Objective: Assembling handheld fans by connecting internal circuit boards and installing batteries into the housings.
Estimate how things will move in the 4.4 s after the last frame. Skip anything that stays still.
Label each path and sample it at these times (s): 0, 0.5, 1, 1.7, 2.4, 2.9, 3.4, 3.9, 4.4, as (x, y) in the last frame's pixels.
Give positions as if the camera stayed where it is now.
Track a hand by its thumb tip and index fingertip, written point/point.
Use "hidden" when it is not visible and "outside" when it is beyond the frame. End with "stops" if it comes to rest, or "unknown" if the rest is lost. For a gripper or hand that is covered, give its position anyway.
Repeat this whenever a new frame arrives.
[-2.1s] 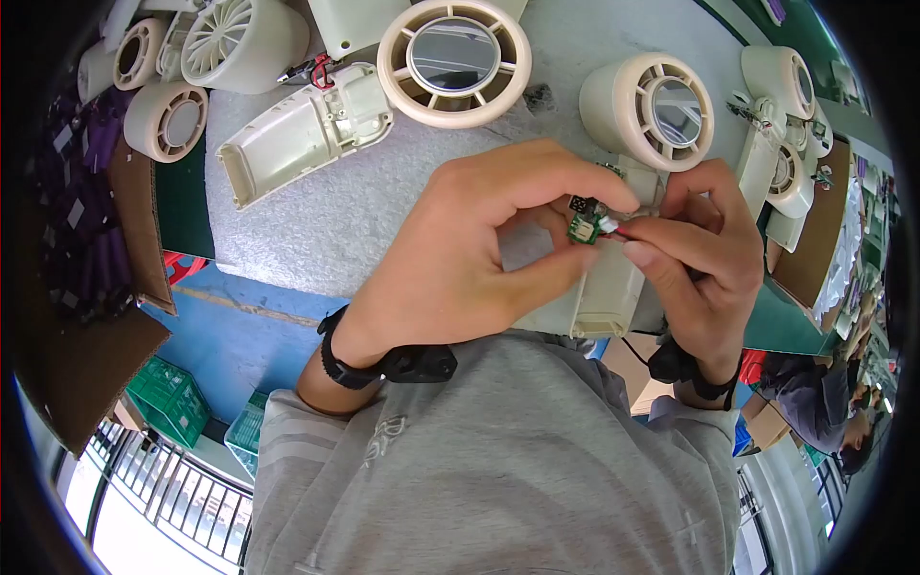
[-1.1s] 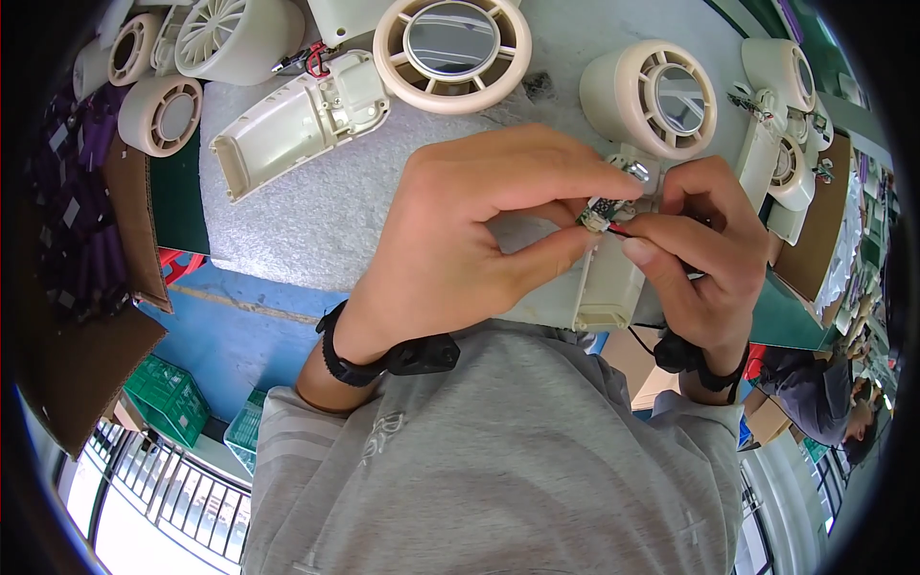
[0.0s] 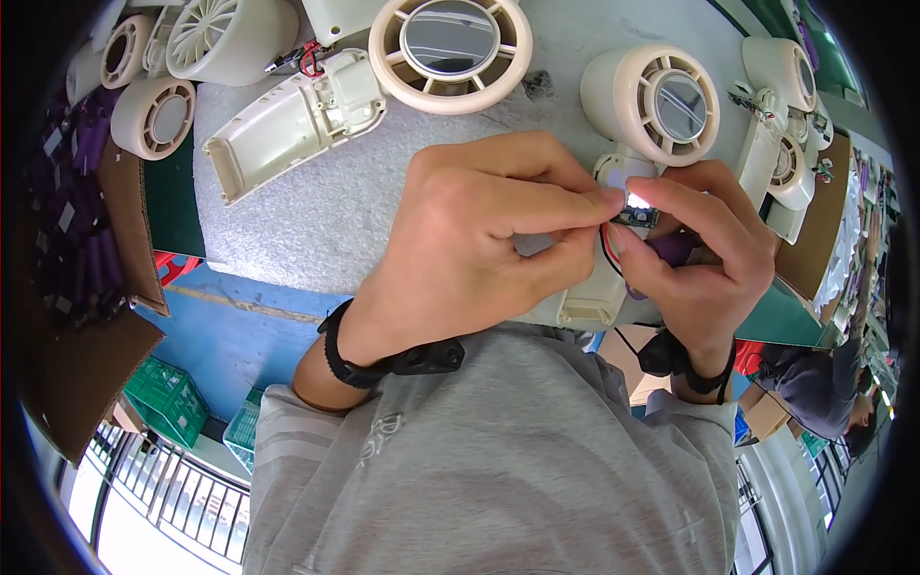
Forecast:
cream handheld fan with open handle: (630, 167) (630, 167) (639, 158) (640, 164) (637, 176) (621, 183) (608, 177) (594, 170) (588, 168)
purple battery pack: (667, 253) (682, 258) (681, 246) hidden hidden (669, 231) (667, 243) (648, 230) (654, 232)
small green circuit board: (634, 210) (631, 203) (625, 206) (629, 203) (619, 199) (607, 210) (605, 197) (591, 186) (585, 182)
left hand: (561, 226)/(611, 200) (580, 231)/(627, 177) (584, 224)/(628, 170) (589, 222)/(625, 170) (597, 220)/(641, 165) (577, 213)/(626, 193) (560, 213)/(613, 184) (552, 210)/(596, 179) (546, 203)/(588, 167)
right hand: (623, 226)/(636, 177) (635, 225)/(651, 188) (635, 221)/(646, 193) unknown

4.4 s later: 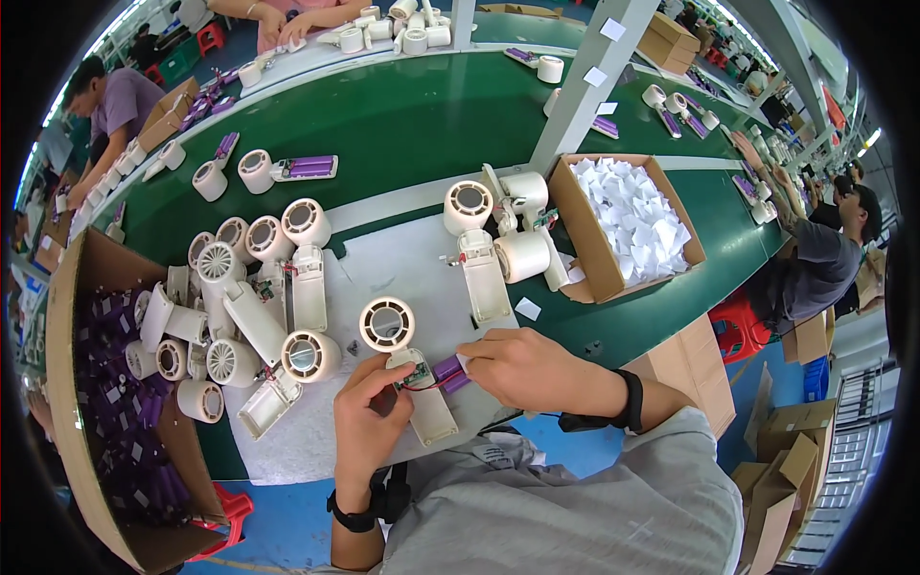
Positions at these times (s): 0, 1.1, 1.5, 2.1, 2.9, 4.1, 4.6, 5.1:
purple battery pack: (454, 372) (464, 366) (464, 366) (466, 403) (449, 422) (446, 404) (436, 402) (434, 401)
left hand: (404, 396)/(408, 366) (410, 396)/(415, 367) (414, 392)/(421, 365) (408, 382)/(414, 354) (418, 389)/(418, 356) (416, 388)/(421, 357) (415, 392)/(421, 358) (436, 415)/(419, 358)
right hand: (487, 379)/(487, 370) (521, 349)/(524, 345) (582, 290)/(571, 268) (487, 423)/(442, 380) (488, 446)/(434, 395) (470, 434)/(454, 399) (466, 430)/(465, 408) (463, 431)/(458, 405)

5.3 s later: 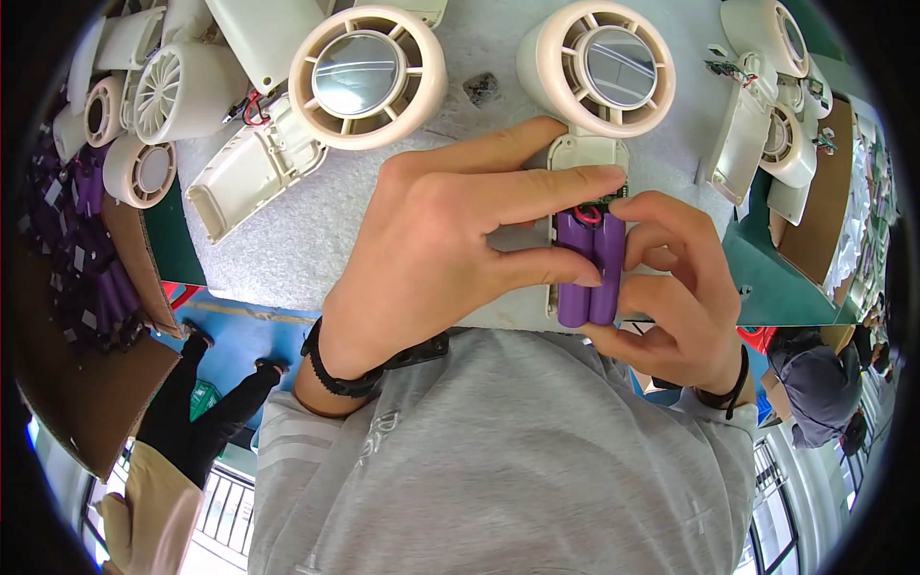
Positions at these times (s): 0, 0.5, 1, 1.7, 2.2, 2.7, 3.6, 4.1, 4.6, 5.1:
cream handheld fan with open handle: (591, 152) (589, 147) (586, 144) (592, 139) (597, 172) (610, 123) hidden hidden hidden hidden
cream handheld fan with open handle: outside outside outside outside outside outside outside (684, 145) (626, 165) (628, 161)
purple battery pack: (588, 266) (588, 266) (590, 258) (587, 253) (581, 271) (598, 225) hidden hidden hidden hidden
small green circuit board: (605, 194) (606, 194) (607, 194) (610, 194) (587, 198) hidden hidden hidden hidden hidden
small green circuit board: outside outside outside outside outside outside (547, 34) (613, 141) hidden hidden
left hand: (568, 281)/(602, 176) (564, 293)/(601, 176) (564, 280)/(597, 173) (570, 259)/(604, 171) (562, 261)/(600, 174) (578, 251)/(625, 133) (593, 237)/(614, 183) (614, 221)/(598, 129) (606, 175)/(606, 144) (620, 143)/(638, 117)
right hand: (578, 305)/(618, 292) (575, 317)/(650, 315) (574, 307)/(622, 297) (596, 316)/(604, 254) (581, 301)/(593, 225) (606, 241)/(624, 150) unknown

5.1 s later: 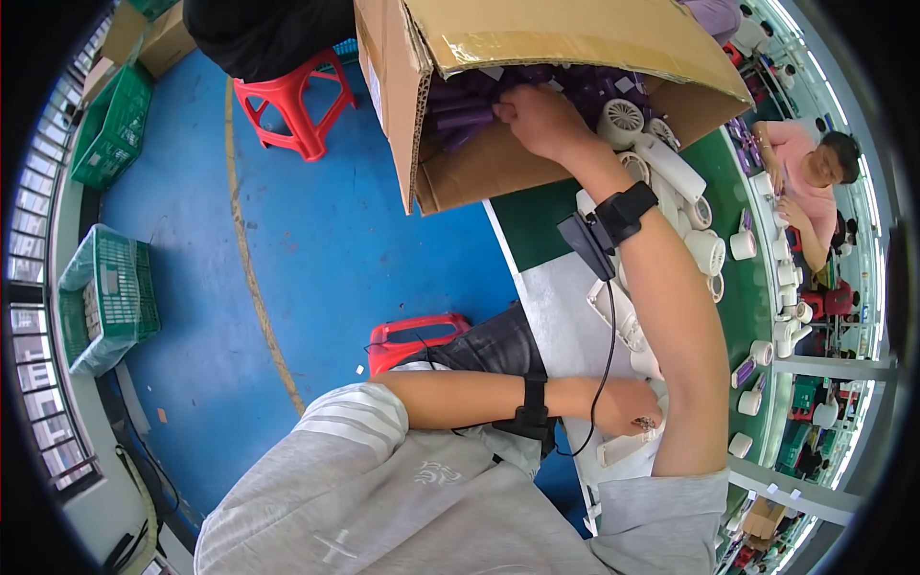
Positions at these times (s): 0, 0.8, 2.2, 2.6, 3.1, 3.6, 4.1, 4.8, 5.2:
purple battery pack: hidden (666, 469) (627, 470) (637, 486) (646, 481) (643, 479) stops
small green circuit board: hidden (640, 421) (614, 432) (617, 437) (618, 435) (617, 431) (628, 431) (632, 434) (637, 441)
left hand: (636, 430)/(648, 426) (625, 429)/(642, 430) (608, 439)/(628, 438) (610, 442)/(633, 443) (616, 449)/(632, 443) (613, 444)/(634, 435) (615, 439)/(643, 425) (612, 435)/(641, 427) (614, 432)/(649, 432)
right hand: (502, 108)/(505, 102) (713, 450)/(694, 444) (615, 455)/(628, 451) (617, 470)/(624, 481) (622, 465)/(627, 467) (622, 453)/(635, 442) (619, 458)/(629, 446) (622, 456)/(629, 450) (619, 454)/(639, 444)

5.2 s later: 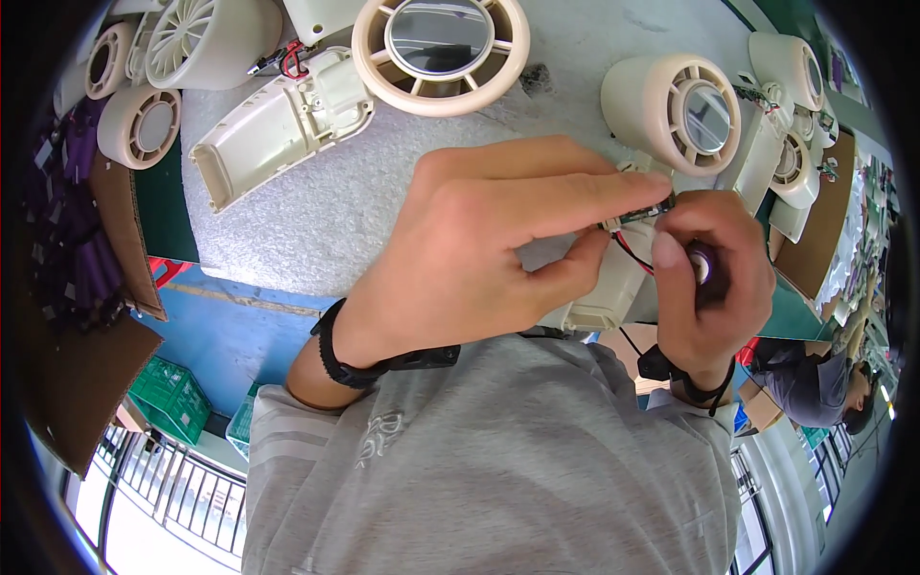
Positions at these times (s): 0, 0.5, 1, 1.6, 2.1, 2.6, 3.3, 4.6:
purple battery pack: (704, 270) (694, 255) (687, 269) (715, 261) (706, 274) (705, 277) (704, 268) (694, 294)
left hand: (571, 228)/(648, 183) (574, 230)/(631, 187) (577, 229)/(633, 200) (597, 236)/(644, 181) (597, 234)/(647, 191) (597, 231)/(642, 196) (597, 231)/(637, 183) (586, 231)/(652, 216)
right hand: (631, 246)/(650, 216) (632, 226)/(673, 177) (633, 230)/(660, 180) (649, 222)/(677, 188) (643, 231)/(659, 210) (648, 223)/(666, 204) (652, 222)/(666, 200) (667, 314)/(685, 211)

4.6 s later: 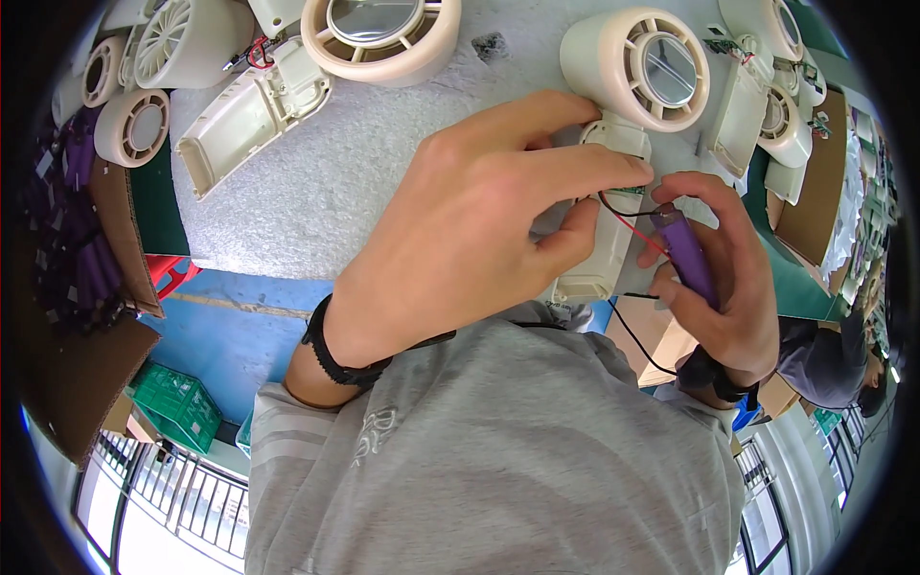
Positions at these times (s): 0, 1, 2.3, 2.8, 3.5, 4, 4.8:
cream handheld fan with open handle: (618, 149) (617, 146) (606, 148) (599, 148) (603, 141) (606, 147) (611, 147)
purple battery pack: (687, 259) (662, 215) (650, 212) (650, 211) (660, 212) (643, 301) (613, 307)
small green circuit board: (628, 185) (629, 184) (620, 179) (604, 171) (610, 169) (617, 177) (621, 176)
left hand: (562, 198)/(629, 175) (560, 194)/(625, 168) (562, 193)/(613, 161) (564, 191)/(609, 156) (560, 188)/(609, 151) (551, 195)/(615, 158) (572, 209)/(631, 163)
right hand: (660, 283)/(669, 172) (675, 249)/(692, 236) (677, 251)/(687, 243) (680, 244)/(691, 242) (656, 242)/(679, 183) (652, 340)/(631, 193) (605, 332)/(615, 267)

